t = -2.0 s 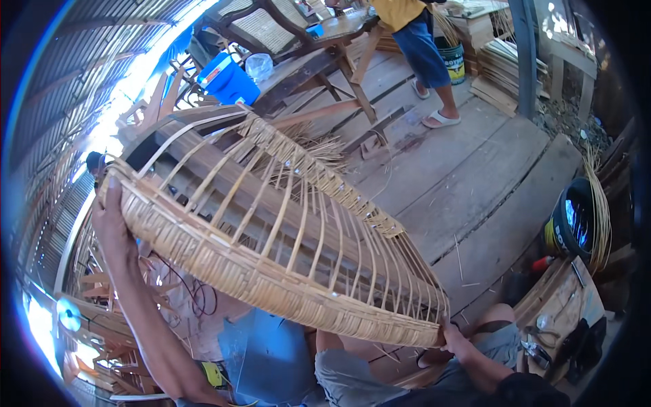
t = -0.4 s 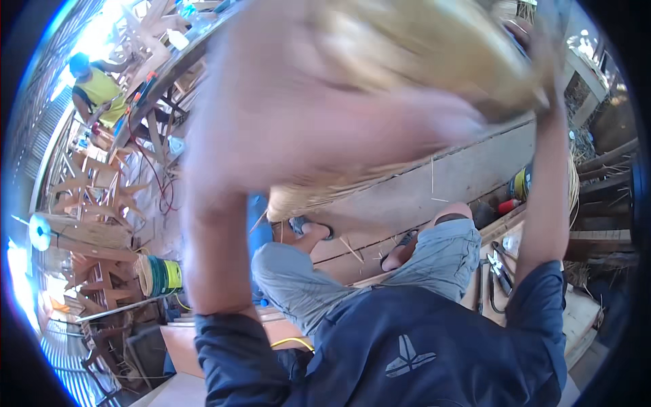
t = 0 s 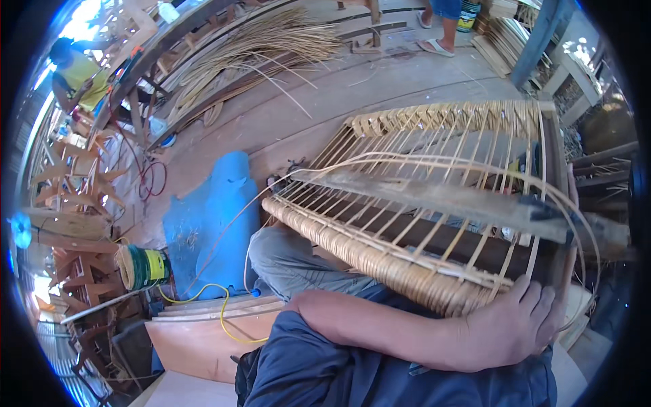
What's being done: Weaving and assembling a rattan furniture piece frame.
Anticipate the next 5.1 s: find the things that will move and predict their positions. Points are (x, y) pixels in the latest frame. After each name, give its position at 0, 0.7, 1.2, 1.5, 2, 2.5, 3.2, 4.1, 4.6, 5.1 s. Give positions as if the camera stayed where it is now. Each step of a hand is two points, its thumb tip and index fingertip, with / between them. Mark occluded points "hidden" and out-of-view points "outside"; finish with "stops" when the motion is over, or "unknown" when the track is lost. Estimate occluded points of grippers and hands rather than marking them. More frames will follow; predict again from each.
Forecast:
woven rattan and wood furniture frame: (422, 198) (427, 198) (445, 196) (450, 205) (445, 211) (427, 204) (414, 207) (410, 206) (423, 209) (453, 207)
long thin rattan weaving strips: (478, 166) (478, 166) (478, 166) (478, 166) (484, 215) (443, 195) (443, 195) (443, 195) (443, 195) (464, 221)
left hand: (539, 329)/(552, 290) (508, 302)/(513, 286) (490, 294)/(503, 274) (483, 302)/(496, 271) (414, 278)/(415, 272) (394, 256)/(392, 252) (394, 258)/(391, 251) (380, 266)/(372, 245) (393, 272)/(391, 250) (470, 273)/(476, 261)
right hand: (544, 121)/(515, 114) (530, 179)/(509, 179) (511, 169)/(498, 171) (513, 191)/(507, 190) (536, 281)/(525, 282) (445, 263)/(445, 255) (428, 263)/(428, 256) (429, 262)/(429, 256) (435, 261)/(438, 251) (527, 272)/(525, 267)

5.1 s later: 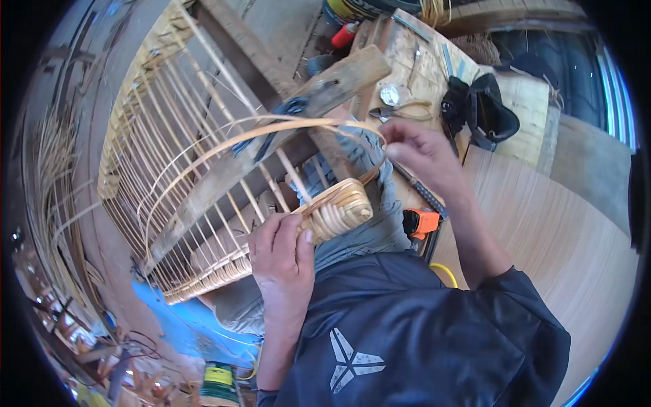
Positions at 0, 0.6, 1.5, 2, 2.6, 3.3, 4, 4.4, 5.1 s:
woven rattan and wood furniture frame: (229, 163) (243, 132) (235, 136) stops
long thin rattan weaving strips: (275, 127) (284, 155) (253, 183) (262, 201) (255, 198) (266, 195) (277, 192) (271, 197) (275, 174)
hammer with dark patterned grip: (417, 186) (417, 186) (417, 186) (417, 186) (434, 169) (416, 176) (421, 190) (436, 163) (436, 163)
small wooden glue brush: (414, 67) (414, 67) (414, 67) (414, 67) (414, 67) (414, 67) (414, 67) (414, 67) (412, 158)
left hand: (304, 236)/(296, 218) (355, 213)/(325, 190) (333, 166)/(337, 174) (302, 172)/(313, 190) (305, 179)/(309, 192) (303, 181)/(310, 191) (306, 182)/(311, 191) (304, 182)/(309, 186) (318, 163)/(313, 169)
right hand: (392, 143)/(384, 135) (375, 155)/(373, 145) (369, 161)/(362, 135) (371, 189)/(362, 182) (434, 191)/(432, 192) (399, 206)/(399, 216) (421, 196)/(427, 192) (418, 89)/(419, 87) (415, 156)/(409, 156)

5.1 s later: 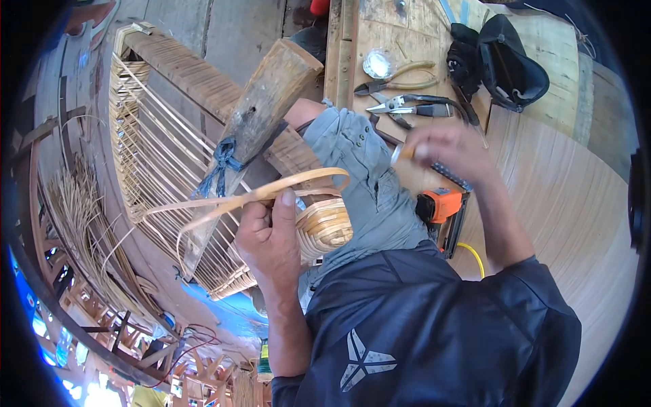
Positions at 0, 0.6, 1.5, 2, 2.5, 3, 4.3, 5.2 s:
long thin rattan weaving strips: (259, 193) (265, 172) (252, 161) (252, 161) (252, 161) (252, 161) (252, 161) (211, 169)
small wooden glue brush: (405, 153) (336, 194) (408, 54) (394, 73) (396, 66) (418, 76) (350, 176) hidden
left hand: (284, 190)/(285, 191) (282, 170)/(285, 178) (316, 202)/(313, 211) (407, 116)/(374, 91) (430, 152)/(406, 122) (388, 290)/(394, 255) (314, 286)/(314, 270) (285, 223)/(281, 204)
right hand: (413, 146)/(406, 145) (357, 196)/(349, 188) (416, 70)/(411, 62) (404, 75)/(398, 72) (413, 70)/(408, 65) (434, 91)/(425, 84) (399, 148)/(372, 145) (323, 162)/(312, 149)

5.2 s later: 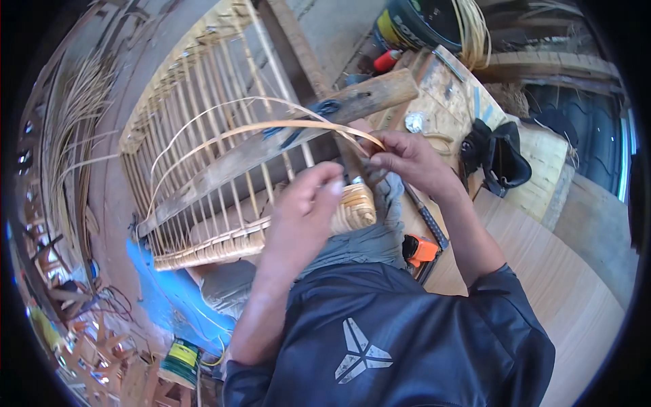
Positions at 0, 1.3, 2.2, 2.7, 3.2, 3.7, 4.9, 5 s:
woven rattan and wood furniture frame: (244, 137) (225, 157) (236, 160) stops
long thin rattan weaving strips: (275, 124) (562, 117) (248, 154) (244, 154) (286, 191) (339, 212) (313, 188) (313, 186)
left hand: (335, 187)/(333, 174) (261, 224)/(256, 211) (142, 251)/(149, 258) (171, 250)/(182, 264) (215, 253)/(218, 263) (312, 233)/(302, 229) (278, 182)/(277, 182) (279, 182)/(277, 179)
right hand: (374, 161)/(366, 150) (573, 94)/(573, 94) (410, 47)/(373, 53) (447, 78)/(452, 62) (457, 120)/(443, 87) (359, 187)/(352, 167) (349, 212)/(340, 204) (354, 202)/(345, 194)

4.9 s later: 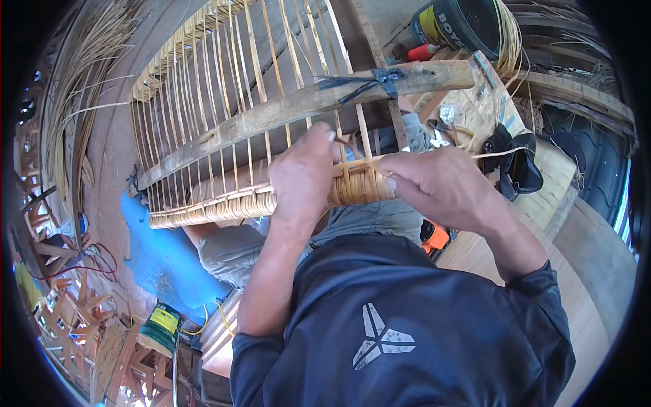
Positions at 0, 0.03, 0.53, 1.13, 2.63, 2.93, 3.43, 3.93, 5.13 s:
long thin rattan weaving strips: (361, 153) (361, 150) (380, 140) (346, 142) (300, 150) (298, 149) (306, 148) (307, 148) (261, 160)
left hand: (325, 141)/(322, 141) (326, 141)/(322, 139) (327, 141)/(322, 133) (312, 168)/(292, 148) (233, 174)/(225, 171) (246, 180)/(232, 170) (239, 169)/(233, 168) (238, 173)/(228, 166) (236, 179)/(231, 162)
right hand: (402, 178)/(392, 170) (408, 170)/(397, 162) (423, 143)/(415, 138) (394, 136)/(403, 135) (391, 134)/(403, 129) (384, 137)/(395, 132) (402, 131)/(395, 128) (405, 135)/(393, 133) (281, 160)/(300, 161)

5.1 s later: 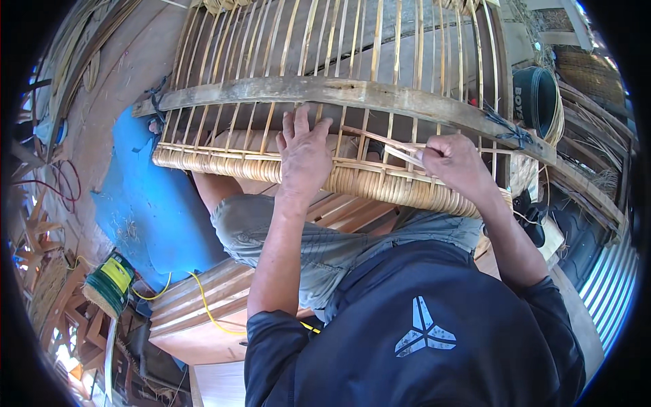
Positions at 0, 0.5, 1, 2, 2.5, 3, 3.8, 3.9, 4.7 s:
long thin rattan weaving strips: (381, 139) (351, 132) (324, 131) (313, 126) (311, 128) (316, 140) (422, 142) (401, 141) (390, 146)
left hand: (322, 145)/(325, 124) (307, 140)/(303, 123) (286, 131)/(278, 127) (256, 122)/(250, 114) (253, 122)/(252, 133) (149, 157)/(149, 157) (205, 155)/(199, 152) (215, 145)/(207, 144) (223, 151)/(216, 151)
right hand: (422, 153)/(436, 162) (385, 135)/(399, 140) (352, 134)/(371, 140) (356, 136)/(364, 135) (357, 137)/(362, 138) (482, 139)/(471, 120) (547, 159)/(556, 135) (544, 171)/(544, 156) (563, 220)/(565, 215)

